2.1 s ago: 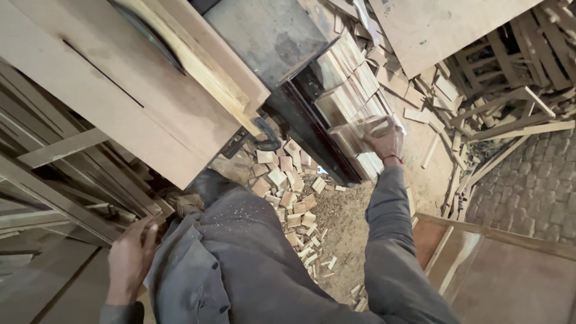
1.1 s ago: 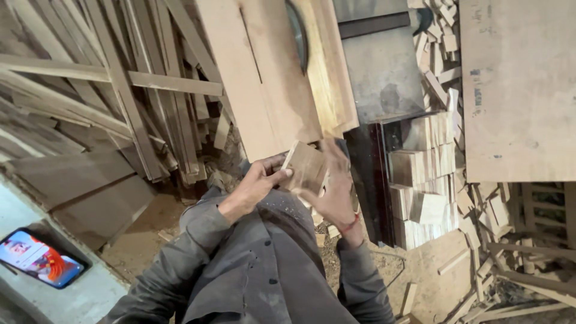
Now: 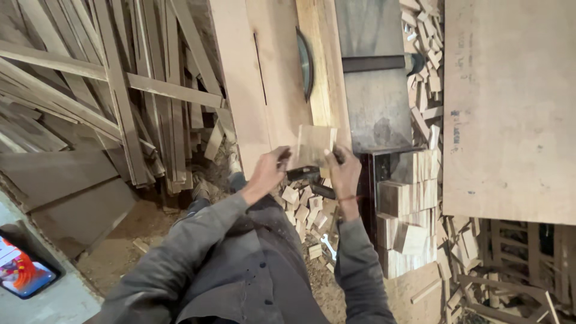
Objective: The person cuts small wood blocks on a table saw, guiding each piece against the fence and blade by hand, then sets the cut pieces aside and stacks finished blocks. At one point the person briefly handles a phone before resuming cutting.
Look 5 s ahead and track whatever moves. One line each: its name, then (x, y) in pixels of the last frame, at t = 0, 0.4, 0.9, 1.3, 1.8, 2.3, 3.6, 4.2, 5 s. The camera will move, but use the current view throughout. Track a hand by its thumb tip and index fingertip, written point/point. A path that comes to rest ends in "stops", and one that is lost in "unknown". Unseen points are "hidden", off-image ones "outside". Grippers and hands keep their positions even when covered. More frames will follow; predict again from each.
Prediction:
brown wood block with pale edges: (315, 147) (323, 122) (323, 116) (321, 104) (319, 93) (319, 87) (320, 72) (322, 26) (295, 168)
left hand: (283, 162)/(291, 145) (321, 150)/(322, 125) (329, 153)/(324, 124) (331, 143)/(322, 117) (331, 130)/(324, 108) (335, 126)/(326, 100) (332, 118)/(332, 100) (292, 146)/(294, 134) (284, 172)/(291, 158)
right hand: (327, 151)/(333, 147) (332, 128)/(339, 129) (329, 121)/(337, 122) (328, 109)/(336, 110) (326, 97)/(334, 99) (327, 91)/(336, 91) (326, 73)/(335, 74) (321, 29)/(333, 31) (312, 187)/(317, 175)

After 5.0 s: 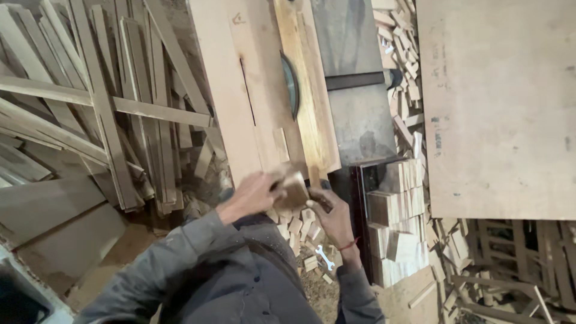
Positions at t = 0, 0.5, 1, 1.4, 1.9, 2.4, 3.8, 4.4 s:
brown wood block with pale edges: (292, 187) (306, 197) (310, 180) (314, 149) (313, 140) (313, 134) (309, 112) (307, 101)
left hand: (281, 192)/(287, 177) (293, 202)/(297, 185) (297, 179)/(296, 171) (301, 167)/(299, 147) (311, 165)/(311, 139) (313, 161)/(310, 135) (320, 152)/(313, 127) (320, 142)/(310, 117)
right hand: (309, 205)/(313, 192) (339, 203)/(346, 193) (326, 185)/(329, 176) (321, 143)/(326, 140) (324, 140)/(327, 140) (322, 137)/(328, 138) (318, 113)/(324, 113) (316, 103)/(322, 103)

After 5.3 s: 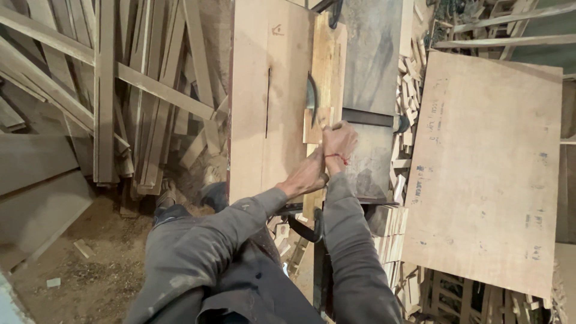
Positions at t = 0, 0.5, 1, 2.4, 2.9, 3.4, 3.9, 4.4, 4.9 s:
brown wood block with pale edges: (319, 124) (320, 116) (329, 93) (290, 96) (291, 202) (304, 210) (317, 173) (316, 163) (318, 146)
left hand: (322, 172)/(326, 143) (320, 193)/(327, 182) (274, 227)/(286, 212) (290, 91)/(284, 71) (288, 192)/(293, 183) (289, 210)/(290, 200) (316, 203)/(312, 173) (317, 199)/(314, 169) (320, 183)/(317, 155)
right hand: (327, 126)/(332, 128) (326, 115)/(333, 119) (334, 88)/(343, 90) (299, 256)/(299, 247) (307, 256)/(308, 244) (314, 219)/(318, 211) (321, 180)/(328, 176) (321, 169)/(329, 168) (322, 151)/(329, 151)

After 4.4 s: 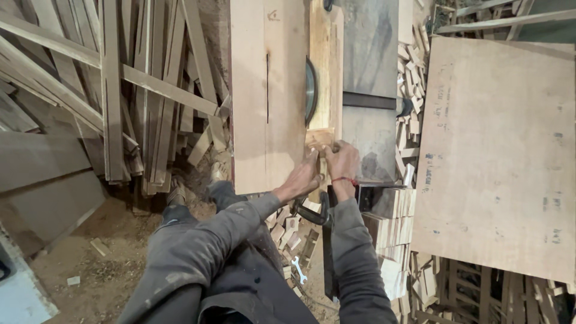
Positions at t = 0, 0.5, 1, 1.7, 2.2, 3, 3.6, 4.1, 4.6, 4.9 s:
brown wood block with pale edges: (320, 140) (321, 122) (321, 117) (322, 111) (324, 105) (335, 91) (286, 160) (299, 192) (300, 192) (318, 156)
left hand: (322, 175)/(318, 145) (325, 158)/(320, 131) (326, 157)/(326, 127) (331, 145)/(326, 116) (339, 141)/(328, 112) (325, 167)/(324, 146) (272, 165)/(271, 161) (289, 202)/(290, 201) (285, 191)/(284, 186) (307, 176)/(309, 156)
right hand: (325, 146)/(333, 145) (325, 128)/(332, 128) (326, 121)/(334, 119) (327, 112)/(335, 112) (328, 107)/(336, 107) (338, 90)/(347, 88) (327, 211)/(330, 198) (324, 216)/(326, 209) (309, 200)/(310, 192) (325, 157)/(330, 155)

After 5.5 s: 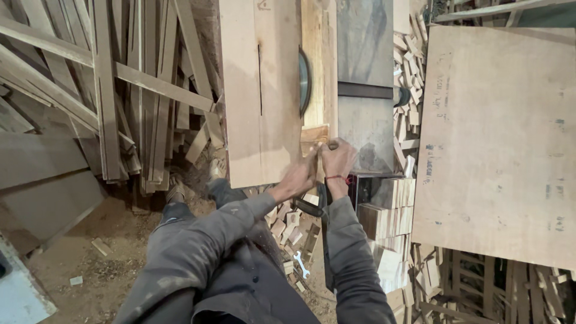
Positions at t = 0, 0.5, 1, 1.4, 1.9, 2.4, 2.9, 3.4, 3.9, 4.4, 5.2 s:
brown wood block with pale edges: (315, 138) (315, 120) (316, 106) (315, 102) (316, 98) (315, 95) (320, 82) (330, 141) (279, 236) hidden hidden
pale cream wood block: (389, 267) (389, 267) (389, 267) (389, 267) (389, 267) (389, 267) (389, 267) (389, 267) (389, 267) (389, 267) (313, 238)
left hand: (314, 177)/(313, 145) (321, 161)/(316, 129) (321, 146)/(318, 113) (324, 138)/(318, 107) (325, 135)/(322, 104) (328, 131)/(325, 102) (328, 122)/(327, 92) (292, 135)/(296, 130) (267, 201)/(269, 197) (260, 208)/(263, 204) (298, 221)/(300, 211)
right hand: (321, 143)/(328, 144) (321, 124)/(329, 125) (323, 111)/(329, 112) (321, 106)/(329, 107) (323, 101)/(330, 102) (323, 98)/(330, 99) (321, 86)/(330, 87) (346, 145)/(346, 148) (295, 246)/(290, 244) (362, 278)/(369, 280) (339, 233)/(314, 215)

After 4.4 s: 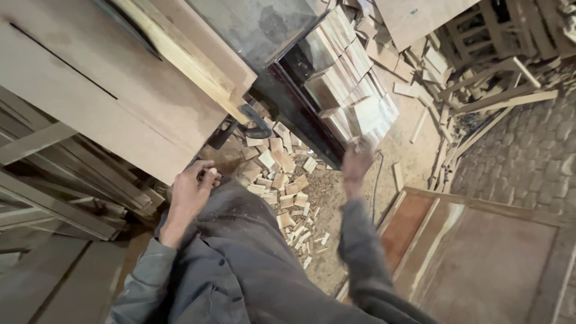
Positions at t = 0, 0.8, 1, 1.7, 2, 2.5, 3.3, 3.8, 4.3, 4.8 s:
pale cream wood block: (364, 116) (269, 160) (236, 157) (190, 70) (188, 65) (161, 37) (142, 16) (128, 3) outside outside
left hand: (211, 171)/(213, 164) (242, 160)/(240, 147) (226, 160)/(226, 149) (209, 101)/(187, 72) (213, 95)/(190, 67) (199, 69)/(170, 41) (201, 55)/(165, 23) (190, 45)/(153, 10) (180, 40)/(151, 10) (206, 116)/(200, 86)
right hand: (354, 140)/(361, 135) (292, 132)/(259, 136) (275, 136)/(240, 146) (204, 69)/(208, 63) (205, 62)/(213, 56) (179, 38)/(190, 30) (159, 12)/(168, 5) outside outside outside

